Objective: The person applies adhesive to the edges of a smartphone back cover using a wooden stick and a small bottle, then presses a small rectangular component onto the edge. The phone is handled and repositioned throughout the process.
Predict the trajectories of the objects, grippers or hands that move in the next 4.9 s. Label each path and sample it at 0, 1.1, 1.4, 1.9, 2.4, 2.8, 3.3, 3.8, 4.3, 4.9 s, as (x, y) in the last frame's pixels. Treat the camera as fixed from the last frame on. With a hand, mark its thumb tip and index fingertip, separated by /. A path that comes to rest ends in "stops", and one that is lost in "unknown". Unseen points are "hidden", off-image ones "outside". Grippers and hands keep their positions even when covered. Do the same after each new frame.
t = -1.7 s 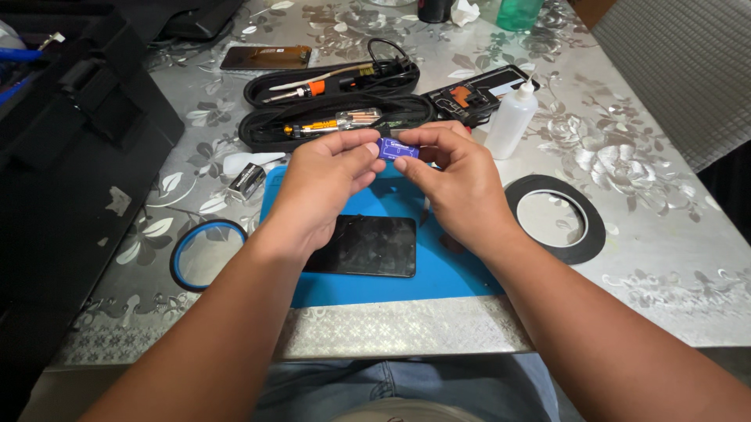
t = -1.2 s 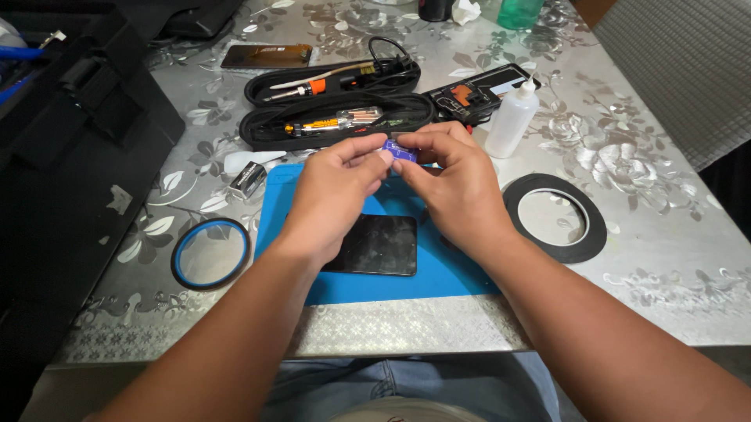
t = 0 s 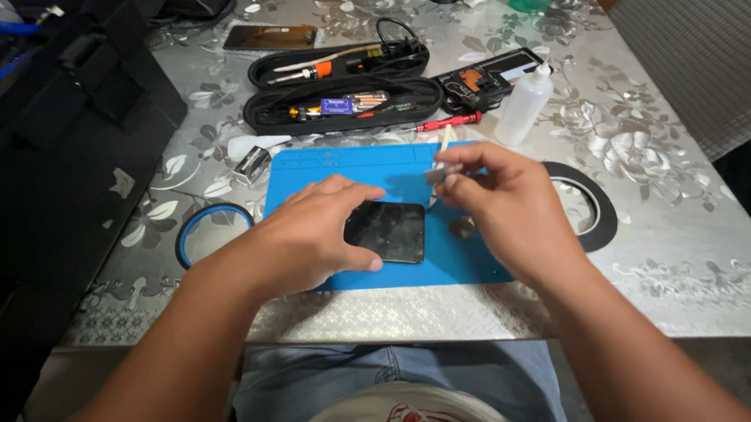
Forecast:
small metal razor blade: (440, 173) (434, 191) (431, 191) (431, 195) (432, 196) (434, 195) (435, 191) (432, 196) (427, 204) (435, 196)
left hand: (382, 272)/(380, 193) (379, 196)/(382, 181) (383, 196)/(386, 181) (385, 198)/(388, 181) (385, 200)/(389, 182) (390, 204)/(393, 190) (394, 205)/(395, 192) (370, 239)/(373, 194) (351, 255)/(306, 208) (352, 233)/(325, 204)
right hand: (448, 182)/(438, 167) (439, 200)/(436, 200) (435, 202)/(437, 200) (433, 208)/(439, 206) (434, 208)/(440, 207) (436, 204)/(437, 207) (442, 198)/(443, 198) (434, 206)/(436, 210) (432, 217)/(433, 219) (442, 207)/(437, 198)

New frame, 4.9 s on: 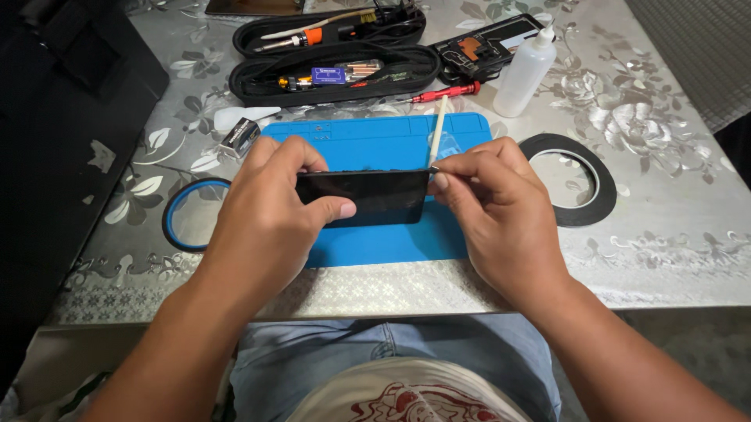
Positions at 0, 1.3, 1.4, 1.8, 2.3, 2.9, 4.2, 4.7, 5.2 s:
black smartphone: (354, 198) (354, 150) (352, 156) (348, 146) (366, 140) stops
small metal razor blade: (433, 171) (424, 196) (419, 199) (415, 206) (423, 132) (417, 135) (412, 138) (418, 151) (425, 167)
left hand: (346, 211)/(317, 180) (333, 97)/(304, 69) (325, 94)/(295, 70) (312, 93)/(299, 71) (347, 92)/(334, 62) (352, 93)/(339, 63) (316, 68)/(334, 61) stops
right hand: (441, 182)/(435, 173) (430, 208)/(428, 206) (422, 213)/(423, 214) (422, 215)/(419, 213) (426, 147)/(426, 135) (422, 148)/(423, 142) (414, 151)/(424, 149) (422, 166)/(431, 164) (429, 180)/(437, 177)

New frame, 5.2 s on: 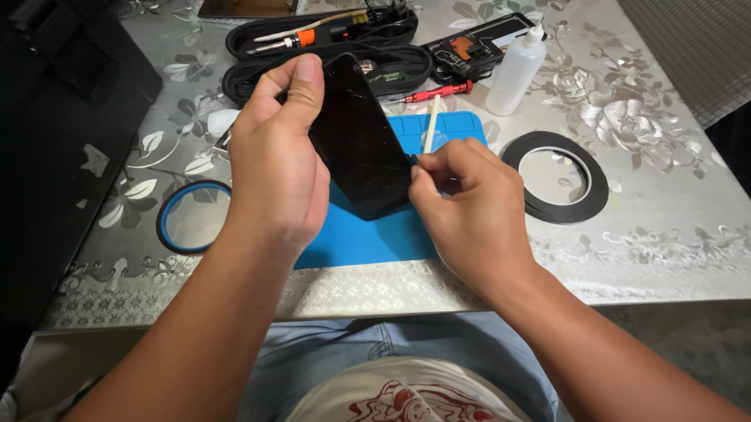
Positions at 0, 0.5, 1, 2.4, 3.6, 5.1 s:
black smartphone: (356, 137) (352, 134) (355, 133) (346, 158) (347, 200) (350, 198)
small metal razor blade: (413, 161) (424, 182) (421, 150) (384, 124) (371, 179) (377, 179)
left hand: (304, 64)/(319, 57) (290, 60)/(307, 52) (299, 61)/(317, 52) (269, 107)/(285, 87) (343, 184)/(314, 162) (370, 190)/(364, 170)
right hand: (418, 173)/(426, 170) (429, 194)/(436, 189) (424, 165)/(427, 158) (391, 139)/(389, 122) (385, 191)/(386, 181) (398, 193)/(397, 184)

